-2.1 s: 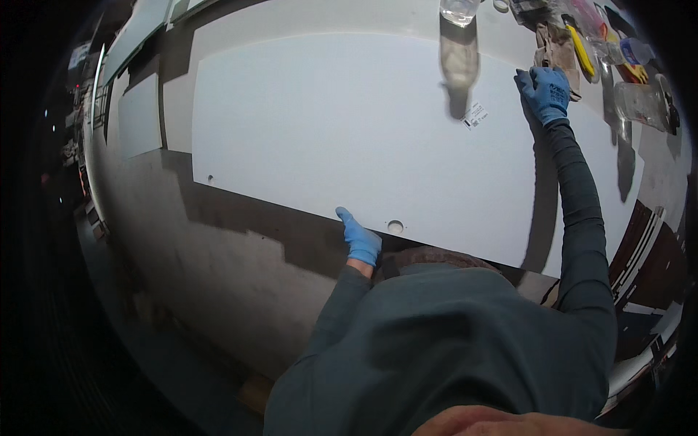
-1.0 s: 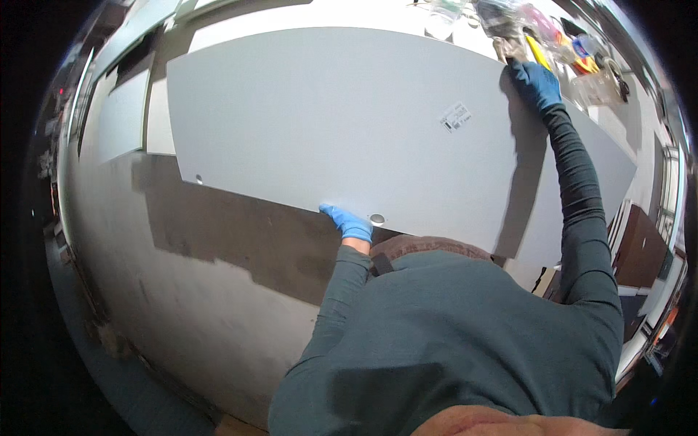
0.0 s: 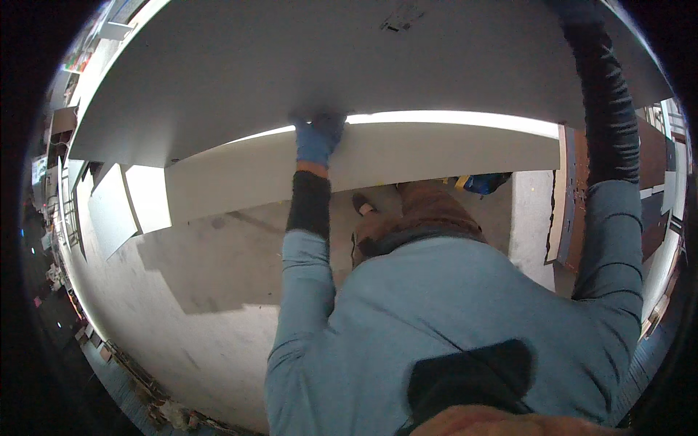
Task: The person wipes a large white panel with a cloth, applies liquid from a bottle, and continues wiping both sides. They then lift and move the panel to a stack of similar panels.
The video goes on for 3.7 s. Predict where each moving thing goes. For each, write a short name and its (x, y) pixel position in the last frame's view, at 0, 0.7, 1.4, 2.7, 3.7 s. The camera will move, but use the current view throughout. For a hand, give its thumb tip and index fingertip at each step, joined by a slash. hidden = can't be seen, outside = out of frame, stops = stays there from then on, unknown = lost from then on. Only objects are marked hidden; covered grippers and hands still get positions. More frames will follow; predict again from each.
large white panel with printed film on one side: (354, 49) (378, 197) (366, 179) (410, 182) (392, 166)
beige wiping cloth: (421, 13) (421, 13) (415, 16) (392, 121) (558, 93)
left hand: (290, 109)/(317, 96) (265, 272)/(284, 245) (283, 257)/(301, 239) (267, 258)/(286, 245) (260, 256)/(275, 243)
right hand: outside (463, 281)/(487, 256) (417, 19)/(422, 17) (387, 138)/(383, 121) (556, 101)/(564, 90)

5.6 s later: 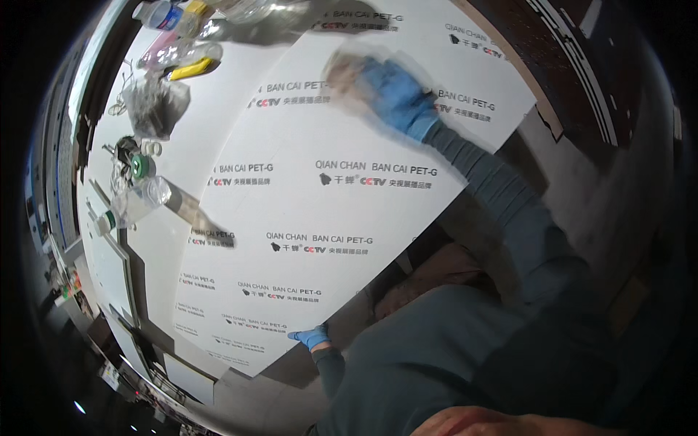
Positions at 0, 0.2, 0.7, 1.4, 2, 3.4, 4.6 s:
large white panel with printed film on one side: (316, 191) (321, 189) (311, 191) (311, 189) (312, 179) (235, 294) (219, 323)
beige wiping cloth: (354, 78) (442, 6) (256, 288) (239, 248) (337, 237) (197, 211) (228, 350)
left hand: (288, 329)/(293, 304) (289, 330)/(295, 302) (289, 324)/(302, 301) (291, 325)/(303, 301) (282, 316)/(295, 290) (258, 353)/(260, 342) (258, 372)/(258, 363)
right hand: (358, 127)/(349, 102) (408, 35)/(419, 16) (251, 280)/(238, 267) (244, 253)/(235, 234) (354, 235)/(346, 215) (205, 231)/(198, 206) (234, 349)/(224, 348)

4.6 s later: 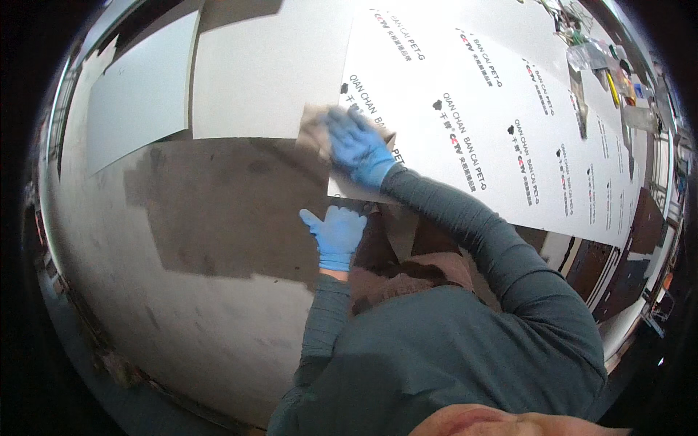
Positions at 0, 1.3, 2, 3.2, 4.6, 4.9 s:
large white panel with printed film on one side: (507, 125) (544, 160) (526, 148) (569, 163) (547, 135) (578, 156)
beige wiping cloth: (327, 133) (400, 154) (599, 182) (589, 105) (604, 88) (604, 88)
left hand: (301, 211)/(341, 200) (295, 194)/(345, 179) (350, 191)/(374, 175) (430, 206)/(424, 198) (651, 219)/(665, 200) (634, 188)/(628, 159)
right hand: (337, 145)/(330, 125) (406, 181)/(417, 160) (595, 166)/(603, 174) (595, 121)/(604, 111) (656, 202)/(665, 197) (658, 208)/(670, 197)

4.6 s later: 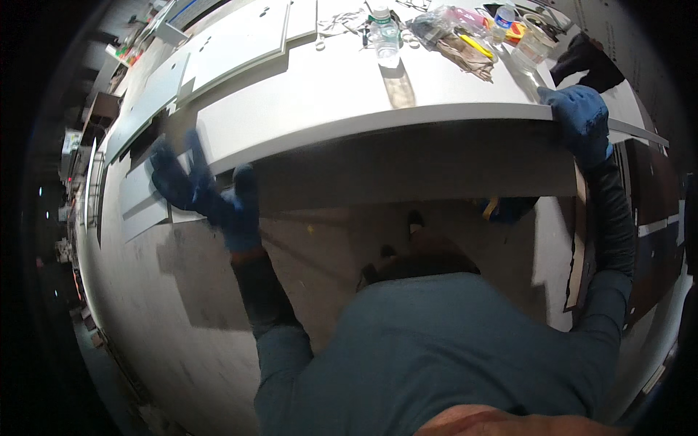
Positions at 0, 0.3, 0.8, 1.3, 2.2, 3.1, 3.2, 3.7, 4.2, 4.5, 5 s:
large white panel with printed film on one side: (404, 147) (376, 149) (308, 200) (341, 196) (517, 393) (562, 418) (566, 425) (580, 428) (601, 409) (617, 389) (633, 368)
left hand: (244, 174)/(205, 154) (252, 161)/(223, 152) (186, 267)/(169, 252) (257, 229)/(276, 213) (360, 341)/(368, 308) (584, 376)/(582, 377) (590, 387)/(588, 387) (604, 391)/(602, 392) (621, 377)/(619, 378) (633, 373)/(631, 372) (635, 361)/(632, 360)
right hand: (536, 118)/(547, 94) (530, 122)/(543, 83) (472, 161)/(490, 99) (434, 160)/(498, 113) (588, 417)/(586, 410) outside outside outside outside (595, 427)/(600, 423) (630, 396)/(631, 393)

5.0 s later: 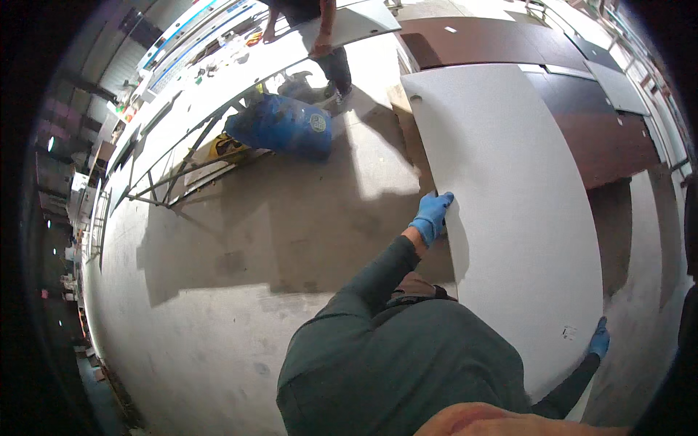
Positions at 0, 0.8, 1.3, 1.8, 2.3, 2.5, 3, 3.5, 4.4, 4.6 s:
large white panel with printed film on one side: (521, 240) (489, 187) (478, 159) (435, 116) (427, 82) (411, 59) (390, 27) (409, 14) outside outside
left hand: (452, 192)/(453, 197) (400, 155)/(402, 156) (377, 142)/(381, 143) (340, 92)/(346, 94) (354, 49)/(361, 53) (351, 36)/(355, 39) (350, 15)/(352, 17) outside/(382, 0) outside outside
right hand: (597, 327)/(602, 323) (603, 253)/(596, 262) (595, 209)/(591, 217) (575, 170)/(573, 173) (557, 153)/(565, 160) (521, 110)/(532, 127) (472, 47)/(492, 57) (459, 33)/(474, 51) (434, 2)/(430, 17) (435, 2)/(426, 16)

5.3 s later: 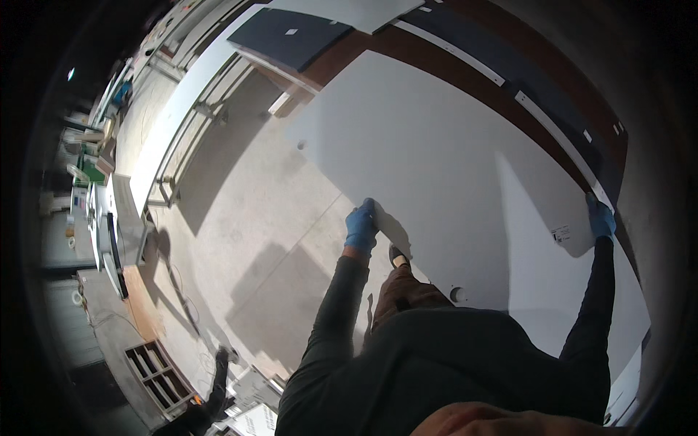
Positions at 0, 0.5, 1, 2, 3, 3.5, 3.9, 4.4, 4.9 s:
large white panel with printed film on one side: (480, 202) (473, 160) (449, 142) (466, 151) (477, 145) (463, 167) (464, 163) (459, 159) (463, 157)
left hand: (371, 201)/(374, 207) (369, 159)/(375, 165) (368, 153)/(375, 160) (397, 160)/(394, 164) (402, 156)/(395, 156) (387, 163)/(382, 161) (393, 157)/(388, 157) (400, 161)/(395, 161) (400, 159)/(396, 160)
right hand: (590, 194)/(595, 199) (567, 163)/(573, 176) (560, 154)/(565, 163) (555, 160)/(560, 176) (544, 147)/(547, 155) (551, 121)/(554, 124) (577, 218)/(586, 224) (521, 300)/(527, 301) (523, 300)/(529, 299)

